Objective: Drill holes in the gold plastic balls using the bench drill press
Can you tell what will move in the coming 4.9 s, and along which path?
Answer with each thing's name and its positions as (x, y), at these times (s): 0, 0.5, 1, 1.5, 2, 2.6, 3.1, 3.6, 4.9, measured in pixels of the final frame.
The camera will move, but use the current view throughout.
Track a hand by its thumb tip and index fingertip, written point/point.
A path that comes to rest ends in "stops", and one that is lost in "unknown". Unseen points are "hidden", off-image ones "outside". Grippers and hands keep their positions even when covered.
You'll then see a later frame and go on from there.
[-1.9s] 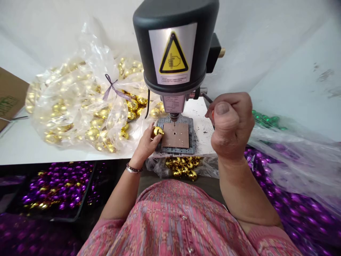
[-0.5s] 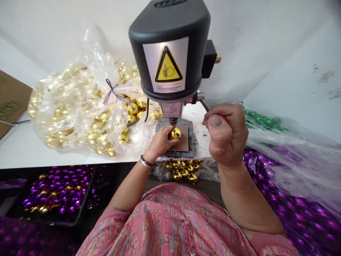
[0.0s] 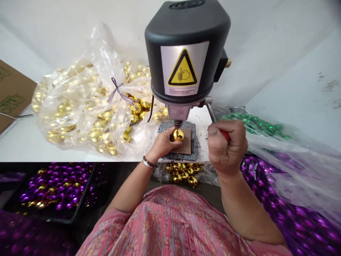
drill press lever with red knob: (220, 132) (212, 129) (225, 112) (224, 115) (223, 119) (220, 121) (222, 119) (226, 119) (222, 119)
gold plastic ball: (178, 136) (174, 137) (170, 141) (180, 191) hidden hidden hidden hidden hidden
gold plastic ball: hidden hidden hidden hidden hidden (163, 139) (171, 133) (178, 136) (175, 139)
left hand: (180, 142)/(180, 128) (181, 143)/(179, 129) (180, 145)/(178, 133) (133, 128)/(135, 124) (135, 130)/(131, 126) (164, 137)/(163, 129) (177, 137)/(170, 129) (179, 143)/(178, 130) (179, 145)/(176, 135)
right hand: (211, 130)/(208, 132) (208, 137)/(205, 134) (233, 98)/(222, 112) (235, 99)/(220, 110) (231, 109)/(218, 115) (227, 115)/(214, 117) (226, 117)/(214, 119) (225, 118)/(214, 121) (233, 109)/(216, 117)

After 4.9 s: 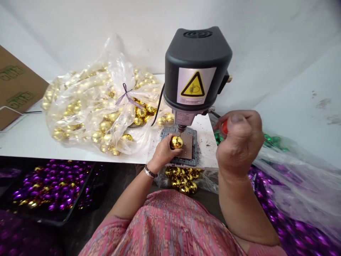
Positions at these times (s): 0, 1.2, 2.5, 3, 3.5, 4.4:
drill press lever with red knob: (224, 126) (221, 133) hidden (218, 138) stops
gold plastic ball: hidden (139, 120) outside stops
gold plastic ball: hidden hidden hidden (132, 137) (150, 143) (177, 139)
left hand: (181, 149)/(178, 139) (144, 124)/(137, 117) (129, 139)/(133, 135) (132, 141)/(132, 132) (147, 142)/(152, 139) (180, 145)/(178, 135)
right hand: (234, 118)/(219, 124) (226, 127)/(217, 128) unknown

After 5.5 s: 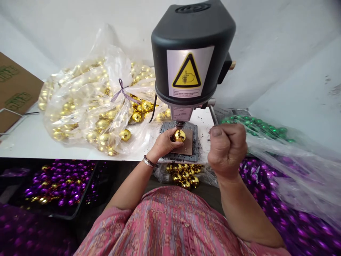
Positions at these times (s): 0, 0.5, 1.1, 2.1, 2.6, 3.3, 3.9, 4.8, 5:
drill press lever with red knob: (217, 131) (211, 133) (226, 111) (224, 119) (227, 114) (225, 118) (235, 71) (219, 135) (214, 133)
gold plastic ball: (180, 136) (180, 137) (181, 161) hidden hidden hidden hidden hidden hidden
gold plastic ball: (125, 134) (125, 134) (125, 134) (160, 138) (174, 135) (177, 135) (177, 134) (179, 136) (179, 137)
left hand: (181, 144)/(182, 130) (182, 143)/(182, 133) (184, 170)/(183, 153) (162, 138)/(162, 131) (179, 139)/(175, 128) (179, 140)/(177, 127) (181, 137)/(178, 130) (181, 143)/(180, 131) (181, 143)/(180, 131)
right hand: (212, 132)/(210, 136) (206, 138)/(204, 138) (244, 89)/(232, 112) (235, 107)/(223, 119) (235, 106)/(219, 115) (232, 110)/(219, 118) (249, 27)/(236, 70) (212, 136)/(209, 133) (209, 139)/(208, 132)

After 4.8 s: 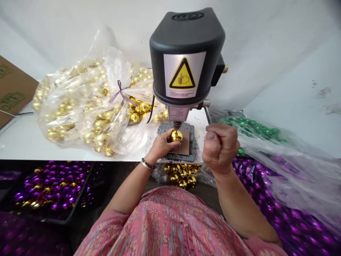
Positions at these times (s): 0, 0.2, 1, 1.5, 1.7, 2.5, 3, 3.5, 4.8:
drill press lever with red knob: (214, 134) (209, 132) (224, 105) (222, 108) (222, 107) (221, 110) (222, 111) (213, 132) (223, 115)
gold plastic ball: (176, 137) (176, 137) (176, 177) hidden hidden hidden hidden hidden hidden
gold plastic ball: hidden hidden hidden hidden (133, 116) (166, 139) (177, 137) (177, 137) (177, 171)
left hand: (179, 143)/(177, 131) (179, 143)/(177, 131) (177, 184)/(185, 168) (133, 122)/(136, 114) (137, 121)/(136, 113) (170, 140)/(167, 132) (177, 144)/(176, 130) (178, 144)/(178, 129) (154, 136)/(155, 130)
right hand: (207, 135)/(204, 132) (204, 138)/(203, 131) (238, 82)/(228, 106) (236, 85)/(225, 107) (237, 87)/(223, 109) (232, 92)/(223, 111) (231, 96)/(221, 111) (210, 132)/(203, 136) (231, 99)/(213, 111)

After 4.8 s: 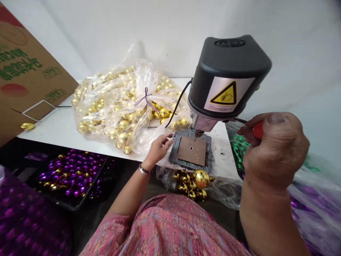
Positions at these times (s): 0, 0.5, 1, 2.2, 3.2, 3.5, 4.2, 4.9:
drill press lever with red knob: (257, 130) (256, 132) (254, 136) (247, 143) (245, 145) (245, 145) (243, 146) (243, 147)
gold plastic ball: hidden hidden hidden hidden (155, 140) (152, 136) (174, 148) (84, 152)
left hand: (172, 141)/(173, 134) (142, 122)/(141, 115) (104, 123)/(120, 118) (132, 139)/(129, 137) (152, 146)/(155, 136) (155, 141)/(151, 128) (169, 143)/(176, 145) (71, 153)/(83, 154)
right hand: (270, 116)/(245, 125) (266, 120)/(244, 128) (261, 126)/(243, 131) (254, 136)/(241, 136) unknown

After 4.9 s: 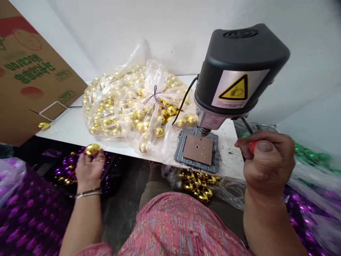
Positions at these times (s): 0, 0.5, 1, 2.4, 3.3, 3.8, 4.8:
drill press lever with red knob: (253, 146) (252, 146) (251, 146) (277, 77) (254, 146) (241, 142) (271, 120)
gold plastic ball: (159, 132) (158, 129) (158, 126) (194, 140) (199, 143) (199, 144) hidden
left hand: (82, 150)/(92, 151) (162, 134)/(167, 132) (161, 133)/(157, 121) (198, 144)/(194, 137) (202, 149)/(201, 139) (201, 150)/(201, 139) (169, 139)/(171, 133)

